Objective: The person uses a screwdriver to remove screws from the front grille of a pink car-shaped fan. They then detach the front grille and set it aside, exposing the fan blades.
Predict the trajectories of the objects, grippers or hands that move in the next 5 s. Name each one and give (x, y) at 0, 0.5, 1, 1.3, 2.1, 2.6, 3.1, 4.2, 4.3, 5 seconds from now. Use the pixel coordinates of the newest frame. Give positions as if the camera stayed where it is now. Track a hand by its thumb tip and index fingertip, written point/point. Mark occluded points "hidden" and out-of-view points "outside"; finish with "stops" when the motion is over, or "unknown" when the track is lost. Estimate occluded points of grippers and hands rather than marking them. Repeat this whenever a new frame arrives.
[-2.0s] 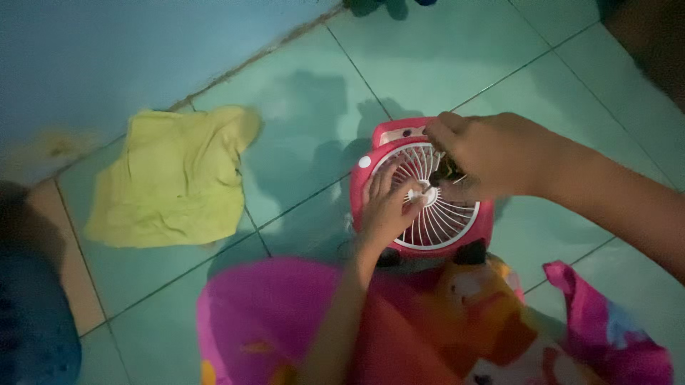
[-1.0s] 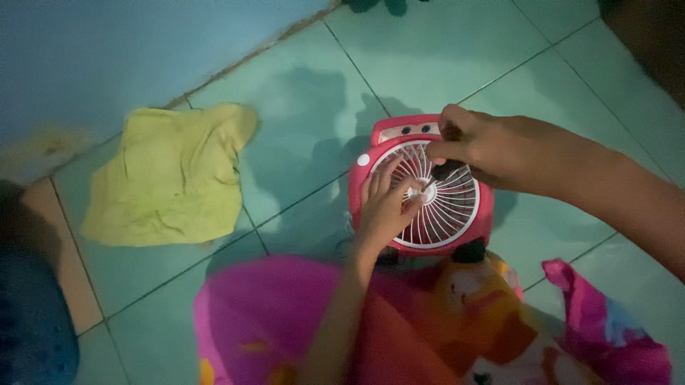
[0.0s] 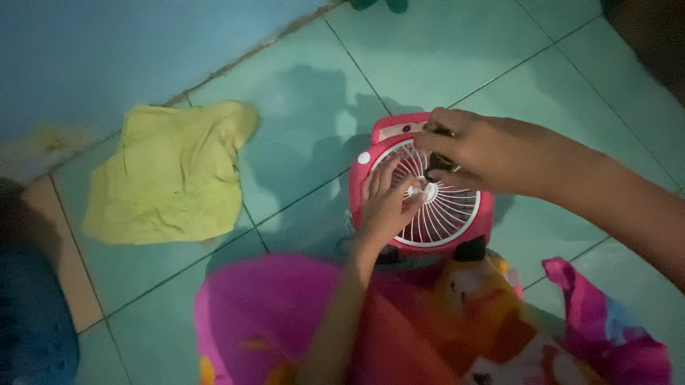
black and yellow screwdriver: (439, 165) (439, 168) (441, 171) (443, 171) (439, 170) (439, 173) (440, 174) (504, 173) (497, 162) (468, 159)
right hand: (442, 182)/(416, 144) (450, 183)/(424, 150) (439, 191)/(417, 141) (445, 169)/(453, 139) (426, 185)/(441, 133) (450, 186)/(429, 152) (453, 188)/(414, 157) (521, 160)/(516, 152) (509, 153)/(512, 143) (467, 163)/(491, 130)

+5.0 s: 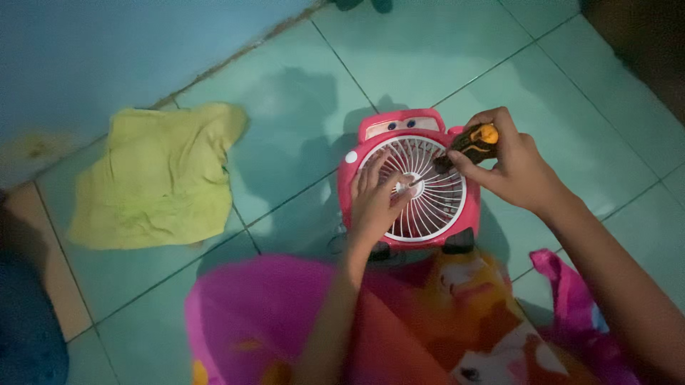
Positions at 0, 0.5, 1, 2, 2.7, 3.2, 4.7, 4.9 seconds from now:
black and yellow screwdriver: (455, 155) (448, 155) (431, 159) (426, 166) (431, 168) (431, 165) (506, 159) (517, 180)
right hand: (454, 158)/(477, 126) (445, 162)/(461, 128) (424, 174)/(429, 146) (426, 170)/(428, 131) (434, 191)/(419, 136) (433, 181)/(431, 126) (528, 175)/(539, 138) (538, 194)/(546, 161)

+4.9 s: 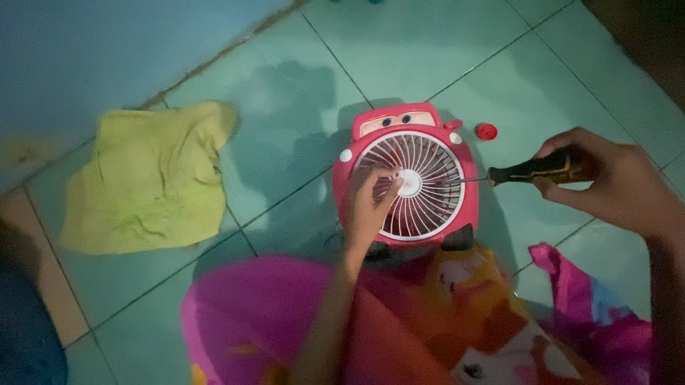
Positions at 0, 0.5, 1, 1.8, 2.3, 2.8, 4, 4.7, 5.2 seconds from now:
black and yellow screwdriver: (516, 173) (492, 169) (454, 176) (428, 183) (447, 179) (464, 193) (439, 197) (424, 209) (432, 210)
small white round plastic piece: (397, 178) (389, 177) (385, 184) (385, 189) (381, 188) (373, 182) (376, 185) (359, 176) (373, 177)
left hand: (399, 182)/(393, 172) (392, 184)/(387, 173) (389, 191)/(388, 180) (390, 195)/(385, 184) (384, 193)/(378, 184) (376, 191)/(369, 182) (375, 192)/(373, 180) (355, 186)/(352, 173) (370, 190)/(362, 174)
right hand: (538, 188)/(546, 153) (515, 180)/(522, 155) (462, 190)/(477, 173) (429, 200)/(443, 180) (447, 195)/(458, 175) (467, 208)/(478, 185) (450, 218)/(448, 182) (432, 232)/(434, 207) (431, 233)/(434, 207)

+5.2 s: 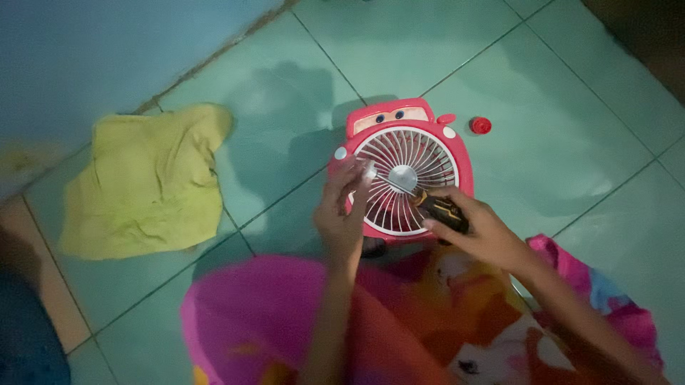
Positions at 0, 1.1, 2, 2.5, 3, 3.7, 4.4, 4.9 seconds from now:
black and yellow screwdriver: (428, 203) (428, 212) (428, 212) (425, 219) (422, 221) (434, 218) (462, 202) (467, 207)
small white round plastic piece: (368, 171) (368, 172) (364, 174) (366, 175) (363, 177) (366, 181) (383, 186) (387, 201)
left hand: (366, 184)/(358, 168) (365, 181)/(359, 171) (361, 181)/(353, 171) (366, 181)/(360, 169) (357, 184)/(355, 170) (371, 188)/(362, 176) (374, 190)/(378, 182) (375, 201)/(379, 191)
right hand: (428, 226)/(430, 200) (433, 230)/(433, 211) (433, 225)/(429, 213) (421, 233)/(423, 216) (431, 234)/(421, 212) (430, 230)/(434, 212) (470, 220)/(465, 192) (471, 228)/(460, 196)

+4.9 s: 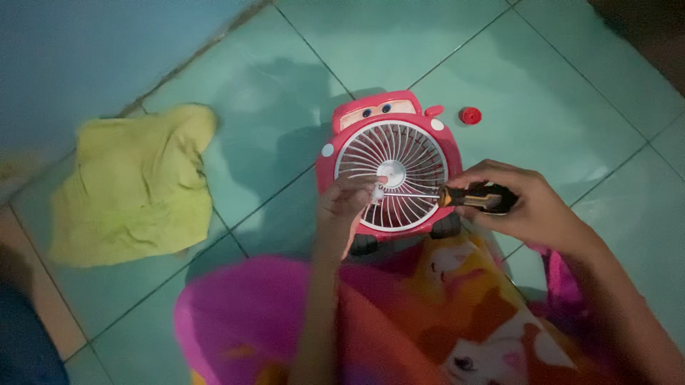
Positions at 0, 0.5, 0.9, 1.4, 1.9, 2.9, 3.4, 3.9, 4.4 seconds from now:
black and yellow screwdriver: (458, 197) (444, 208) (450, 203) (479, 185) (445, 187) (437, 196) stops
small white round plastic piece: (377, 194) (378, 192) (382, 194) (376, 185) (395, 191) (392, 194) (391, 201) stops
left hand: (365, 195)/(369, 184) (369, 196)/(367, 186) (370, 195)/(374, 188) (364, 182)/(372, 176) (385, 193)/(396, 177) (384, 190)/(393, 184) (380, 200)/(389, 189) (377, 196)/(384, 194) (379, 201)/(381, 193)
right hand: (462, 218)/(450, 186) (445, 225)/(437, 199) (451, 221)/(440, 186) (439, 200)/(463, 201) (403, 203)/(405, 186) (401, 207)/(406, 185) (403, 212)/(404, 192) (403, 211)/(416, 187) (401, 213)/(407, 197)

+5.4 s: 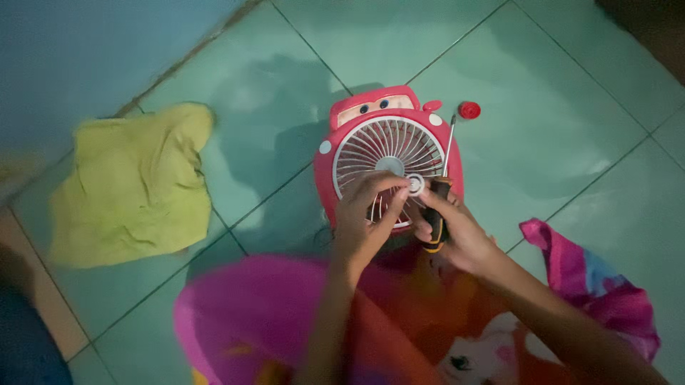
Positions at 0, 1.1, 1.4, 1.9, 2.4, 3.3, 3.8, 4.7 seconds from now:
black and yellow screwdriver: (440, 194) (428, 202) (430, 201) (428, 201) (428, 203) (427, 204) (427, 201) (463, 205)
small white round plastic piece: (414, 185) (405, 197) (405, 199) (402, 201) (400, 201) (393, 203) (393, 204) (430, 211)
left hand: (407, 192)/(402, 179) (401, 199)/(395, 190) (405, 200)/(393, 190) (399, 201)/(394, 193) (398, 194)/(389, 183) (390, 203)/(396, 191) (390, 208)/(393, 189) (429, 212)/(427, 203)
right hand: (424, 190)/(415, 197) (414, 201)/(408, 210) (415, 202)/(407, 209) (413, 204)/(406, 209) (410, 205)/(400, 211) (403, 206)/(401, 215) (407, 202)/(399, 205) (444, 207)/(433, 216)

